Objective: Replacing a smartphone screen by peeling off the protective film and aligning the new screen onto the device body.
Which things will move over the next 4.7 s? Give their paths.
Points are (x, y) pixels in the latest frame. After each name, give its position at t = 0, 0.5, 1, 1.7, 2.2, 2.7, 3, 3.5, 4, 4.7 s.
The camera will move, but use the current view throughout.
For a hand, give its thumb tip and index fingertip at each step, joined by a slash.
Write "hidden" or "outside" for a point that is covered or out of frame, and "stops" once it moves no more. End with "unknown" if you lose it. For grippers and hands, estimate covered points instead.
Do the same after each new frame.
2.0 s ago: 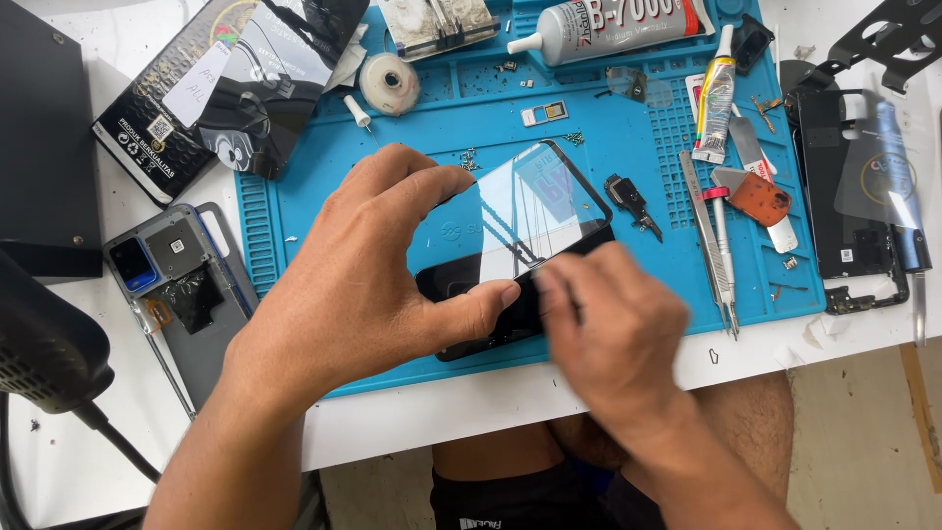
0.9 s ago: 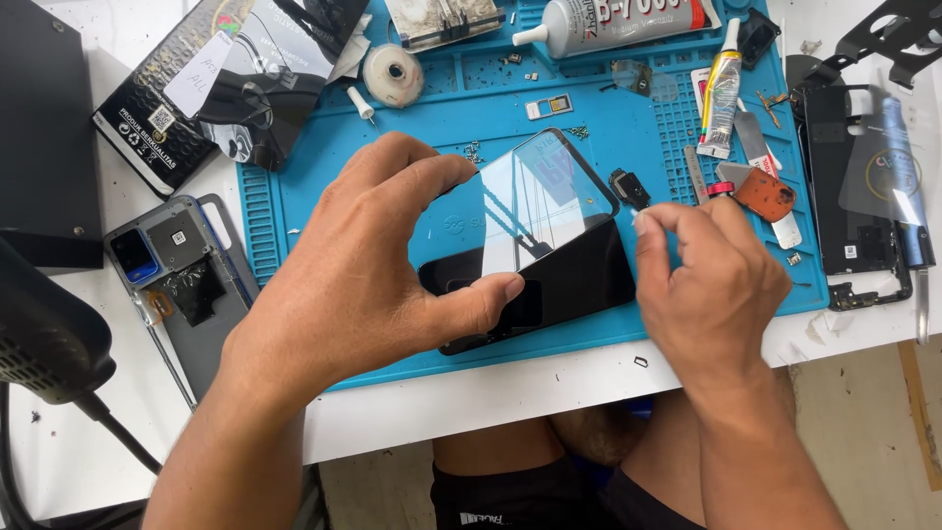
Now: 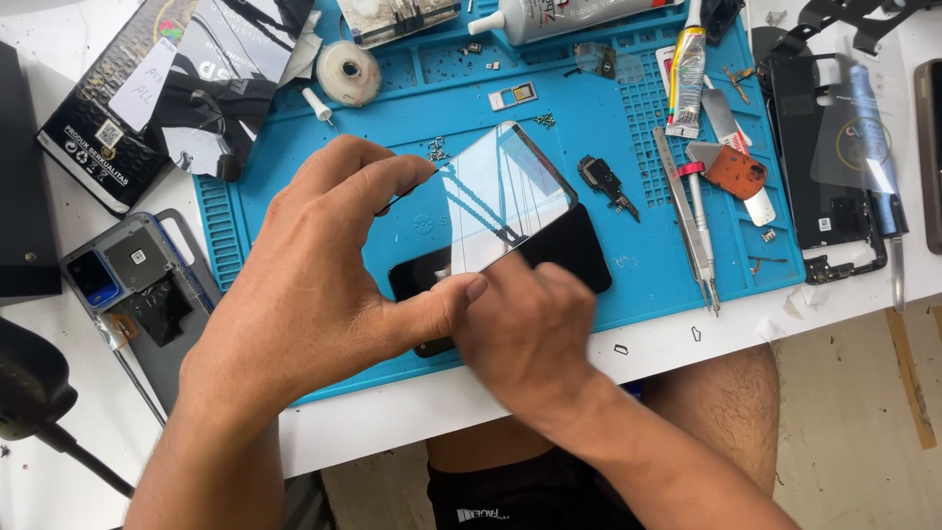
clear glass screen panel with black border: (462, 211) (465, 213) (464, 210) (478, 224) (482, 217) (483, 222) (468, 212) (468, 204) (448, 191) (441, 189)
small white cleaning pad: (433, 275) (545, 245) (562, 245) (587, 245) (604, 241) (621, 238) (586, 238) (525, 238) (556, 243) hidden
left hand: (475, 284)/(430, 170) (479, 282)/(432, 171) (470, 281)/(433, 171) (488, 290)/(448, 185) (498, 279)/(462, 179) (499, 286)/(460, 183) (486, 274)/(447, 168) (484, 273)/(440, 161) (467, 254)/(426, 150) (452, 255)/(420, 155)
right hand: (468, 271)/(483, 297) (551, 243)/(560, 247) (448, 300)/(448, 317) (596, 249)/(600, 246) (446, 305)/(438, 323) (633, 242)/(631, 244) (469, 283)/(485, 308) (530, 234)/(541, 249) (564, 245)/(569, 244) (432, 280)/(435, 299)

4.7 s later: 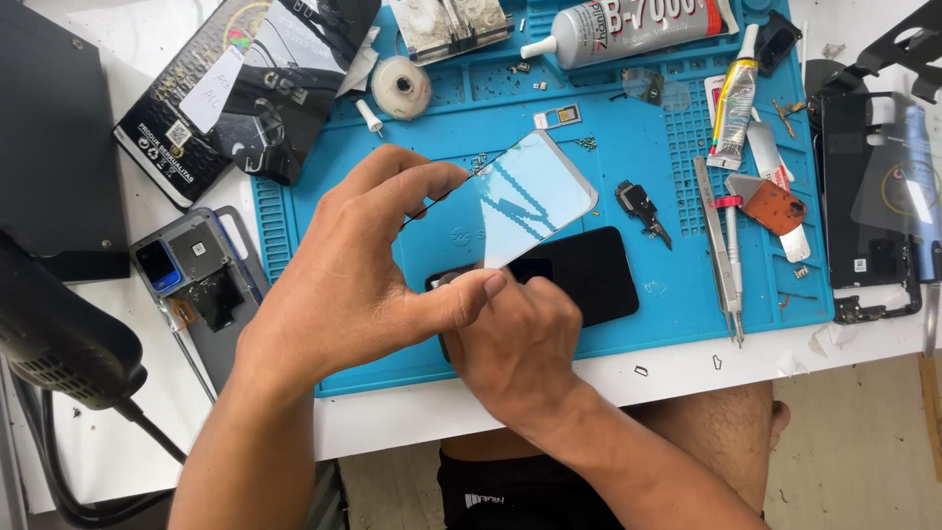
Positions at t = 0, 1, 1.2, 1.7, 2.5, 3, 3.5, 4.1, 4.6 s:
clear glass screen panel with black border: (489, 215) (480, 211) (485, 218) (487, 221) (491, 227) (496, 234) stops
small white cleaning pad: hidden hidden hidden (573, 242) (425, 296) (656, 224) (440, 298) (598, 234) hidden
left hand: (496, 281)/(469, 178) (485, 274)/(460, 177) (491, 285)/(468, 181) (497, 291)/(465, 180) (495, 294)/(471, 189) (505, 300)/(480, 195) stops
right hand: (467, 289)/(467, 307) (489, 285)/(498, 306) (455, 279)/(463, 313) (584, 242)/(589, 245) (448, 289)/(464, 324) (667, 226)/(669, 233) (481, 307)/(473, 335) (600, 231)/(611, 237) (482, 300)/(476, 316)

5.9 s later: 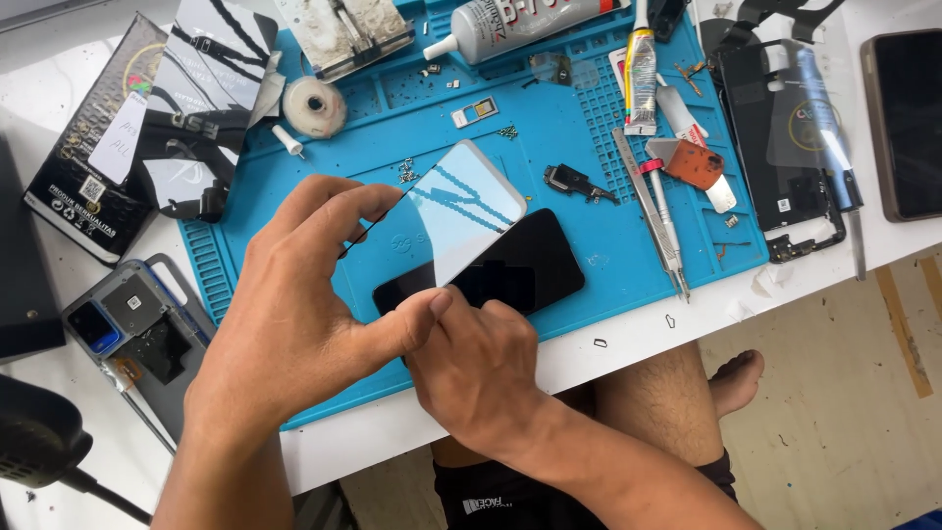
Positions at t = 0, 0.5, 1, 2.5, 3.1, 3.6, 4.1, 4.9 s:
clear glass screen panel with black border: (424, 233) (457, 248) (440, 233) (440, 238) (441, 238) (440, 243) (439, 246) (451, 246)
small white cleaning pad: hidden (550, 261) hidden hidden hidden hidden hidden (459, 326)
left hand: (435, 290)/(405, 202) (476, 307)/(436, 215) (452, 293)/(426, 207) (448, 302)/(422, 209) (454, 303)/(421, 211) (456, 298)/(423, 212) (454, 302)/(422, 208) (464, 301)/(431, 217)
right hand: (426, 319)/(414, 325) (562, 260)/(568, 256) (441, 324)/(444, 321) (427, 328)/(421, 341) (550, 223)/(557, 226) (447, 334)/(454, 326) (438, 325)/(424, 323) (470, 334)/(475, 329)

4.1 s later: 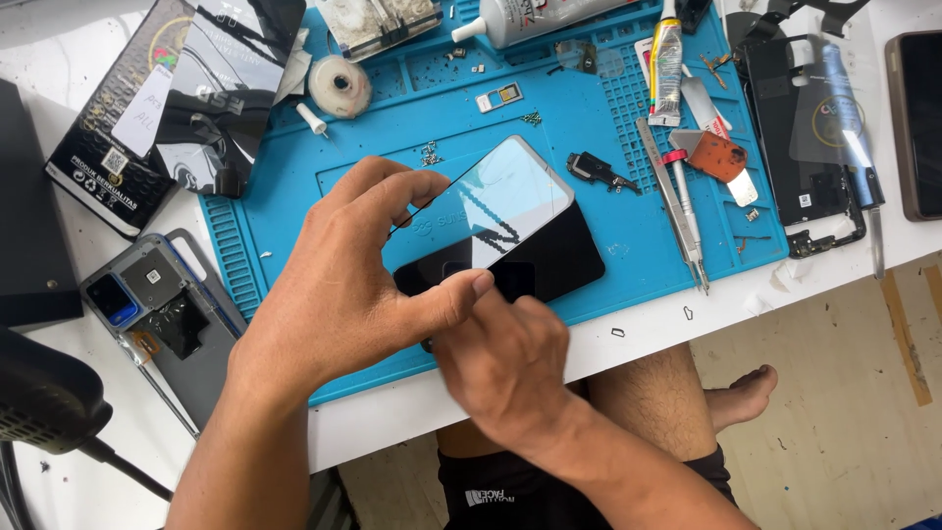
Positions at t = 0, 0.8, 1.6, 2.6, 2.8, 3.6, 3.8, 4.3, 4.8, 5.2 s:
clear glass screen panel with black border: (468, 224) (478, 225) (477, 225) (479, 227) (482, 230) (471, 226) (469, 226) (493, 242) (506, 263) (508, 267)
small white cleaning pad: hidden (488, 304) (546, 273) (501, 309) (594, 269) (726, 149) (726, 155) stops
left hand: (484, 278)/(449, 187) (492, 279)/(457, 196) (495, 279)/(454, 191) (497, 281)/(454, 192) (500, 286)/(458, 195) (486, 283)/(444, 188) (484, 285)/(445, 191) (513, 306)/(479, 202) (529, 317)/(500, 218) (533, 318)/(500, 225)
right hand: (458, 307)/(445, 304) (490, 317)/(495, 312) (557, 280)/(559, 276) (503, 318)/(514, 309) (598, 271)/(606, 269) (743, 149)/(743, 156) (745, 156)/(742, 148) (602, 338)/(570, 162) (585, 309)/(545, 183) (586, 306)/(552, 185)

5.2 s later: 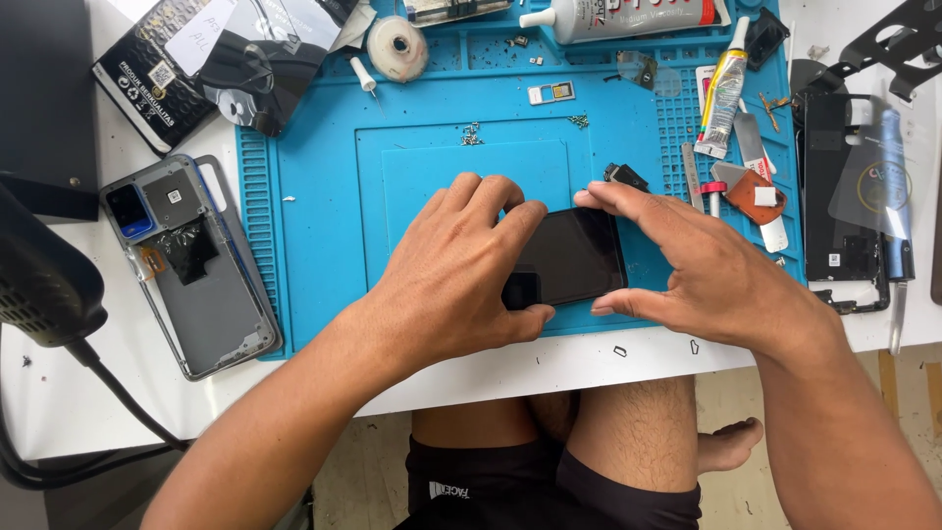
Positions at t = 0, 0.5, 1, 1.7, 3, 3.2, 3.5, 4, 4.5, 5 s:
clear glass screen panel with black border: (530, 259) (520, 266) (515, 266) stops
left hand: (544, 316)/(531, 216) (466, 356)/(441, 221) (447, 341)/(427, 230) (445, 337)/(427, 234) (426, 346)/(405, 230) (425, 347)/(405, 230) (423, 344)/(393, 216) (428, 348)/(393, 217) (431, 350)/(396, 218) (428, 353)/(399, 222)

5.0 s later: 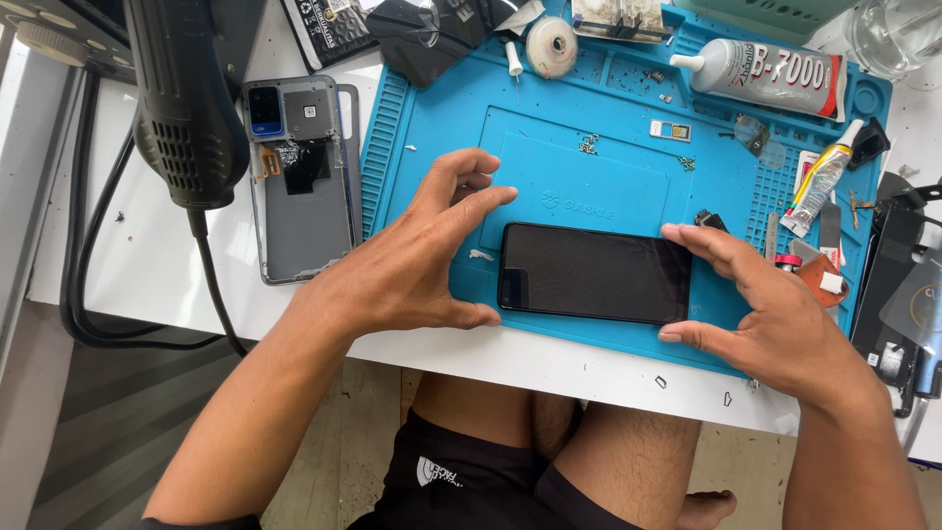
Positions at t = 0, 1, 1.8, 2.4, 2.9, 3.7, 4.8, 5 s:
left hand: (494, 327)/(514, 199) (515, 313)/(525, 220) stops
right hand: (666, 336)/(675, 227) (667, 341)/(681, 226) (663, 341)/(674, 229) (665, 345)/(670, 228) (671, 365)/(670, 227) (663, 369)/(668, 225) stops

